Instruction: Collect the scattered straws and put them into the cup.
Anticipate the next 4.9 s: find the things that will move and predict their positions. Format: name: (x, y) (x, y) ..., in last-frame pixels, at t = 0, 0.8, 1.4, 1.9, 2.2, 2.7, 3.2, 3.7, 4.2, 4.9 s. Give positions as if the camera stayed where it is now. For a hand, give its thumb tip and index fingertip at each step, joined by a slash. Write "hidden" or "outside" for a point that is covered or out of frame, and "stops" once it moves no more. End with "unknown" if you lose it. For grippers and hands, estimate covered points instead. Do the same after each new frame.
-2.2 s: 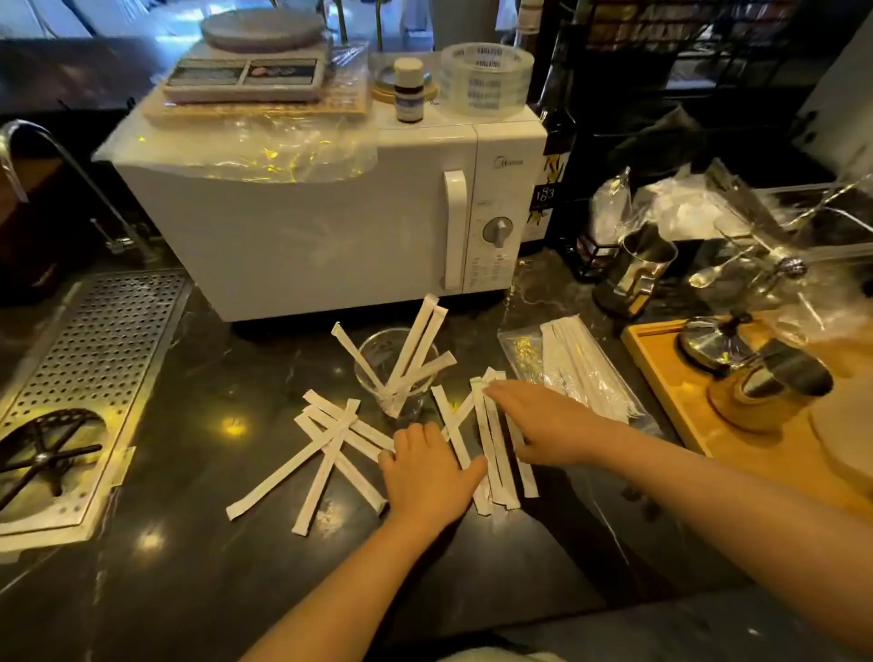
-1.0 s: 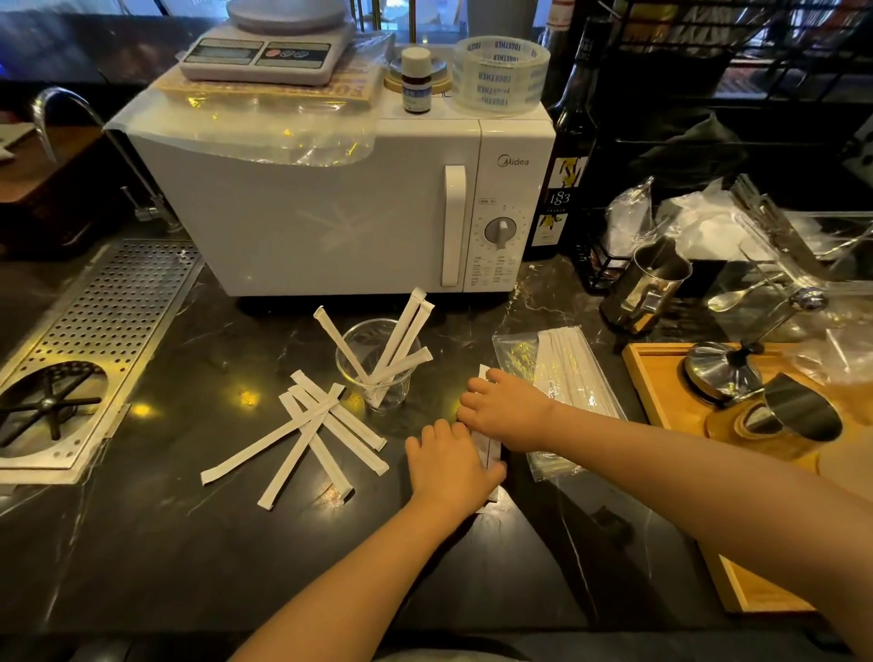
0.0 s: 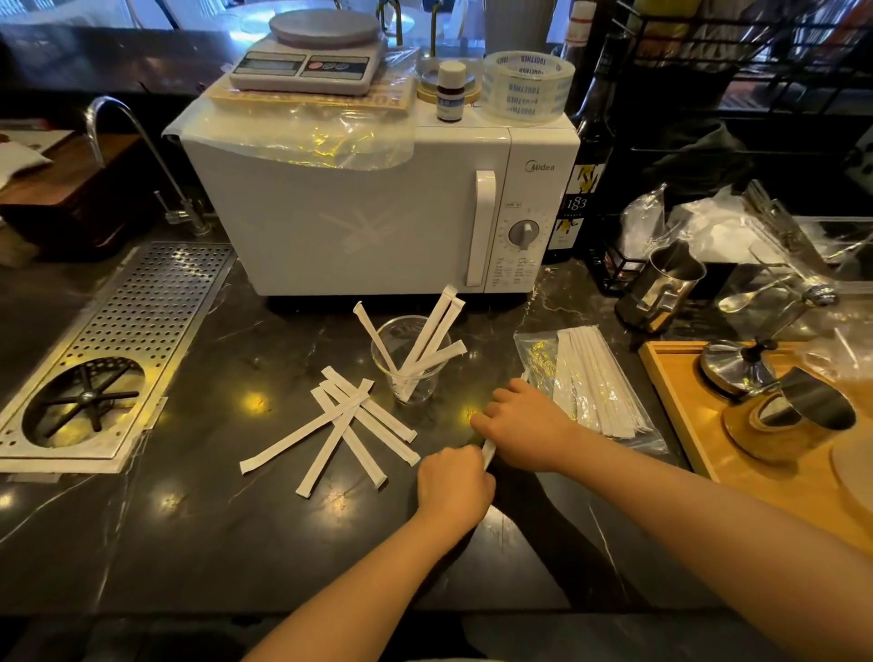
bunch of paper-wrapped straws: (488, 448) (347, 414) (241, 431) (230, 449) (227, 456) (235, 465) (250, 462) (256, 449) (288, 411) (344, 395)
bunch of paper-wrapped straws: (344, 423) (344, 423) (346, 416) (355, 418) (359, 420) (365, 424) (370, 428) (371, 437) (342, 420) (359, 398)
left hand: (485, 461)/(475, 461) (362, 416)/(374, 424) (269, 406)/(273, 436) (260, 427)/(255, 465) (255, 432)/(252, 469) (265, 442)/(258, 479) (278, 443)/(264, 477) (288, 432)/(275, 468) (328, 395)/(344, 399) (363, 384)/(376, 383)
right hand: (522, 463)/(507, 444) (356, 419)/(347, 408) (313, 405)/(359, 375) (301, 405)/(372, 379) (308, 421)/(374, 391) (314, 443)/(376, 409) (354, 441)/(369, 427) (342, 436)/(362, 436) (308, 405)/(298, 415) (340, 424)/(351, 398)

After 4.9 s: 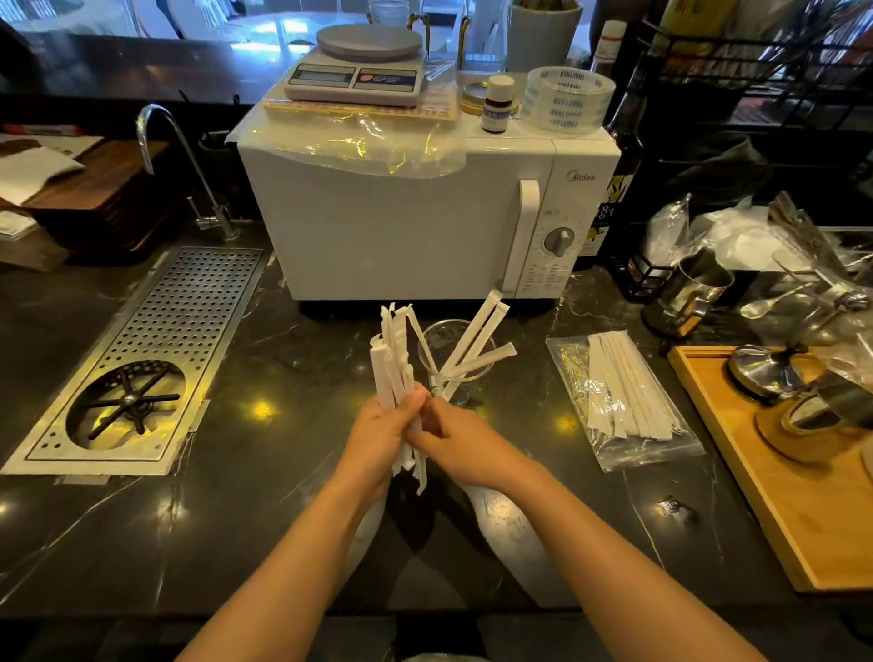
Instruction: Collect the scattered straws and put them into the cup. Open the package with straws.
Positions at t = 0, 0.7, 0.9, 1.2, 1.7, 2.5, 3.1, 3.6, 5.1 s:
bunch of paper-wrapped straws: (401, 396) (459, 407) (463, 410) (462, 413) (466, 329) (464, 327) (457, 343) (466, 344) (466, 344)
bunch of paper-wrapped straws: (408, 400) (462, 407) (468, 410) (467, 413) (471, 329) (467, 328) (459, 344) (469, 345) (469, 345)
left hand: (420, 385)/(431, 384) (483, 414)/(502, 407) (483, 425)/(503, 407) (485, 435)/(501, 422) (479, 346)/(498, 338) (484, 308)/(490, 297) (457, 302)/(464, 299) (462, 307)/(455, 255) (651, 464)/(639, 435)
right hand: (398, 424)/(403, 400) (436, 421)/(436, 389) (438, 433)/(446, 374) (436, 433)/(433, 395) (448, 326)/(441, 309) (455, 290)/(452, 276) (460, 315)/(453, 287) (463, 323)/(478, 266) (672, 429)/(692, 420)

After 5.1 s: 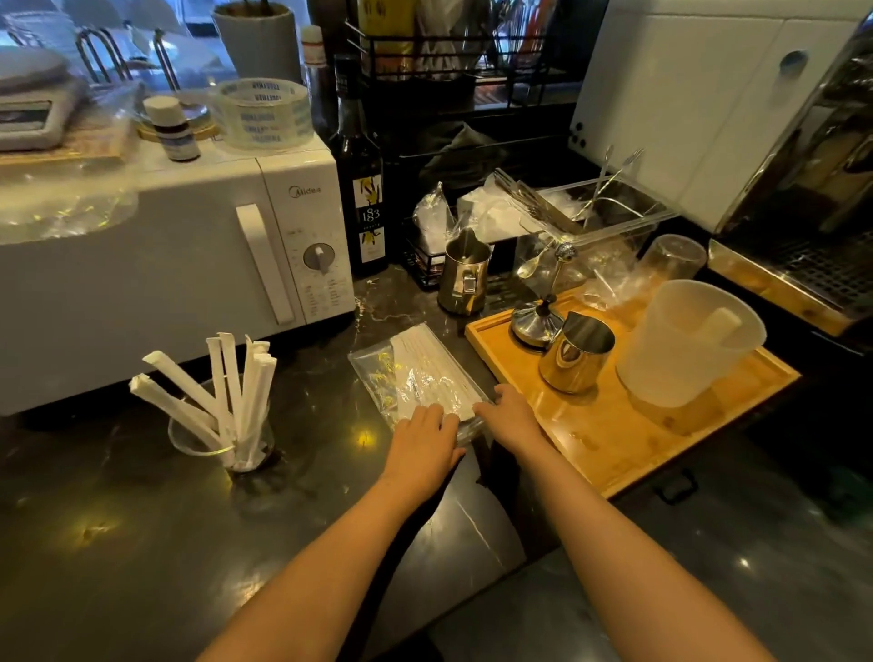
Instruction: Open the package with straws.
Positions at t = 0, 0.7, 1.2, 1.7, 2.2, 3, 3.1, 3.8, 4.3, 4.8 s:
clear plastic zip bag: (420, 385) (421, 387) (403, 399) (376, 470) (400, 486) (413, 523) (410, 528) (404, 471) (390, 491) (346, 472)
bundle of white wrapped straws: (430, 374) (431, 380) (402, 405) (379, 484) (403, 508) (417, 534) (415, 536) (415, 470) (398, 480) (359, 461)
left hand: (462, 447)/(449, 422) (435, 437)/(437, 427) (409, 364)/(403, 372) (393, 409)/(386, 426) (423, 405)/(421, 427) (431, 412)/(431, 468) (429, 412)/(429, 467) (382, 415)/(361, 439) (343, 412)/(328, 418) (376, 370)/(353, 389)
right hand: (473, 406)/(492, 389) (473, 416)/(472, 415) (445, 344)/(443, 340) (397, 374)/(406, 359) (408, 392)/(406, 429) (421, 424)/(414, 465) (420, 421)/(409, 464) (456, 385)/(467, 422) (470, 421)/(492, 448) (476, 394)/(460, 386)

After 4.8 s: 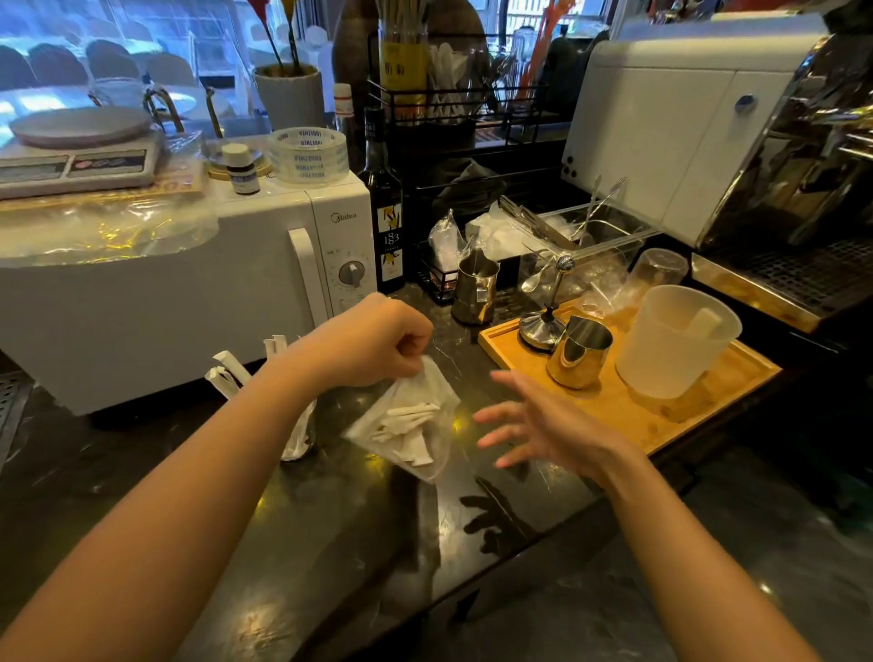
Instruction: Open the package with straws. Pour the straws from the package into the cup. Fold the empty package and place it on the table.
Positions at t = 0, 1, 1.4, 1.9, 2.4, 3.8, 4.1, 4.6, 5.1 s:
clear plastic zip bag: (406, 420) (409, 405) (309, 344) (238, 313) (243, 331) (287, 183) (397, 238) (441, 351) (431, 379)
bundle of white wrapped straws: (406, 427) (415, 385) (320, 327) (253, 295) (282, 378) stops
left hand: (420, 350)/(408, 359) (357, 373)/(356, 362) (294, 320)/(295, 301) (236, 305)/(222, 258) (237, 333)/(231, 290) (259, 151)/(267, 145) (364, 225)/(357, 212) (406, 375)/(419, 367) (442, 409)/(402, 383)
right hand: (499, 371)/(483, 372) (408, 353)/(400, 349) (301, 302)/(291, 299) (229, 276)/(218, 247) (233, 302)/(221, 256) (332, 193)/(319, 187) (431, 237)/(421, 246) (475, 333)/(481, 328) (459, 381)/(463, 372)

